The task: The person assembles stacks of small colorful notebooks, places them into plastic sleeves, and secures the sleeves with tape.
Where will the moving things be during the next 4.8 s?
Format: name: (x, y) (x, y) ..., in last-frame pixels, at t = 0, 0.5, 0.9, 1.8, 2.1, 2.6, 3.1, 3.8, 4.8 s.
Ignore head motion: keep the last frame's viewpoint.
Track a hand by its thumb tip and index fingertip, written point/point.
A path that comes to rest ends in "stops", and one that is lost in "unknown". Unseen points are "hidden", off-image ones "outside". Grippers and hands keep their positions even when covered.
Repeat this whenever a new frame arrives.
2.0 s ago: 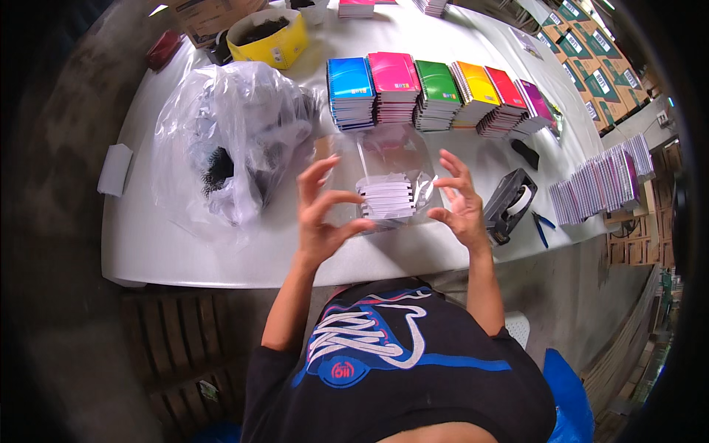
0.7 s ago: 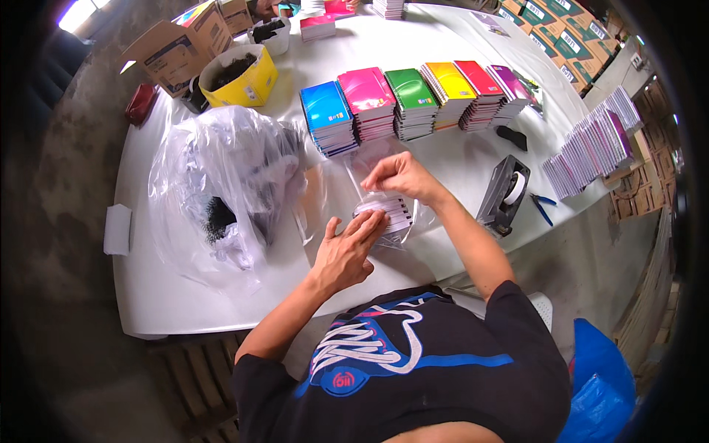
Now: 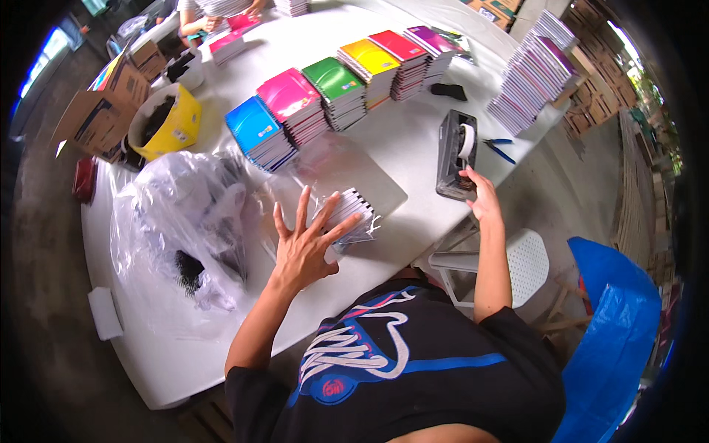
right hand: (468, 166)/(460, 172) (435, 182)/(432, 173) (364, 199)/(339, 151) (354, 229)/(347, 163) (346, 210)/(338, 147) (338, 187)/(332, 190) (363, 197)/(339, 187) (350, 211)/(337, 186) (451, 182)/(452, 166)

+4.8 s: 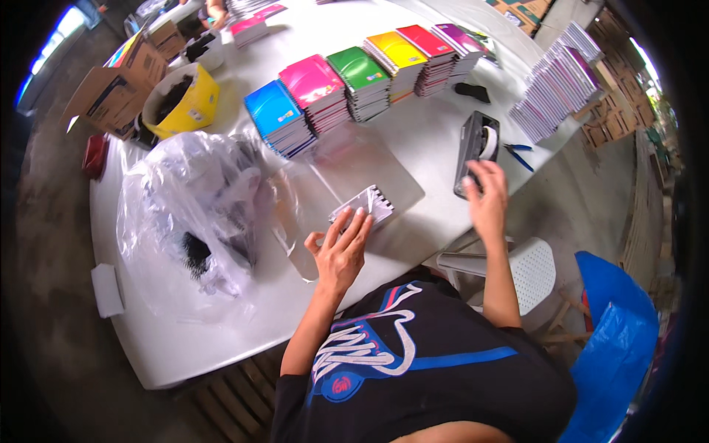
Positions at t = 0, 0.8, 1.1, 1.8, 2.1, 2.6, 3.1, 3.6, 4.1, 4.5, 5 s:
strip of clear tape: hidden (491, 209) (409, 214) (373, 221) (366, 221) (386, 194) (367, 202) (383, 196) outside outside (357, 441)
left hand: (359, 233)/(367, 217) (365, 228)/(364, 213) (365, 231)/(353, 212) (368, 237)/(391, 226) (367, 236)/(394, 225) (368, 236)/(393, 220) (368, 235)/(382, 210) stops
right hand: (469, 181)/(472, 166) (490, 209)/(493, 213) (418, 214)/(406, 220) (396, 221)/(379, 221) (391, 236)/(371, 223) (397, 255)/(393, 193) (359, 278)/(376, 198) (376, 251)/(388, 194) outside outside (363, 328)/(326, 422)

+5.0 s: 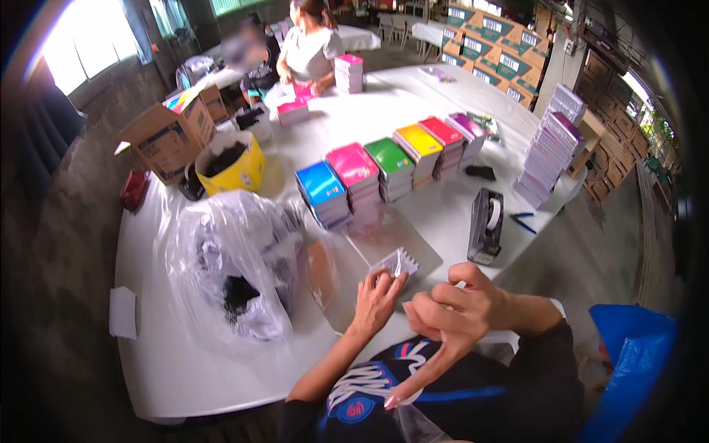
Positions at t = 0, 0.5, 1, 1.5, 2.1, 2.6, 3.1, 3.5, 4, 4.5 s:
stack of small spiral notebooks in a clear plastic sleeve: (394, 268) (392, 270) (393, 269) (396, 268) (394, 273) (407, 268) (577, 146) (561, 127) (560, 131) (554, 137)
strip of clear tape: (407, 420) (407, 344) (404, 299) (402, 270) (394, 282) hidden hidden hidden hidden hidden
left hand: (396, 290)/(406, 269) (390, 290)/(397, 266) (392, 288)/(399, 267) (395, 289)/(386, 261) (389, 295)/(395, 269) (405, 281)/(403, 253) (535, 228)/(524, 160) (547, 128)/(514, 107) (557, 119)/(541, 113) (544, 144)/(524, 135)
right hand: (410, 319)/(381, 398) (458, 418)/(409, 439) (458, 407)/(447, 409) (408, 272)/(405, 280) (398, 284)/(400, 300) (430, 279)/(427, 289) (604, 161)/(591, 137) (580, 125)/(570, 121) (586, 138)/(570, 129) (524, 224)/(548, 208)

